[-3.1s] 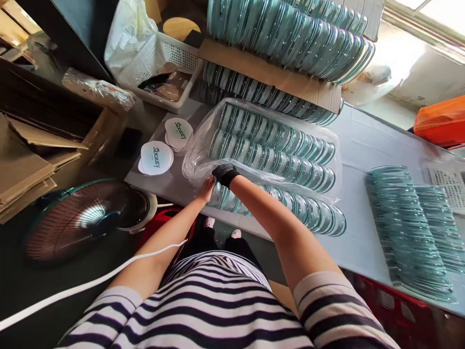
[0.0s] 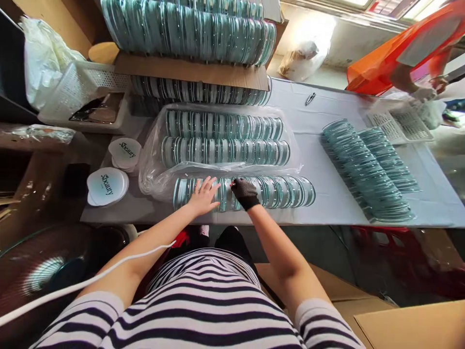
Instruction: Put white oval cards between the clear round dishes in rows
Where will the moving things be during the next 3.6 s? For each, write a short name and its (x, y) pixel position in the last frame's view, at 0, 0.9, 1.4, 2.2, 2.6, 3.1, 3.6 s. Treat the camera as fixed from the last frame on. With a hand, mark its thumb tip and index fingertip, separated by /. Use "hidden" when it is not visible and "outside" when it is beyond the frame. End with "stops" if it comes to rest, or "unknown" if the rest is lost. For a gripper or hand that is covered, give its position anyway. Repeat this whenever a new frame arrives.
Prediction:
small red-tipped cutter: (232, 183) (227, 216) (238, 203) (254, 181) (252, 196) (247, 220) hidden
left hand: (217, 203)/(220, 186) (222, 204)/(224, 187) (235, 204)/(234, 184) (245, 204)/(244, 184) (246, 204)/(244, 185) (245, 205)/(243, 186) (259, 204)/(257, 185)
right hand: (229, 189)/(230, 189) (230, 212)/(230, 212) unknown

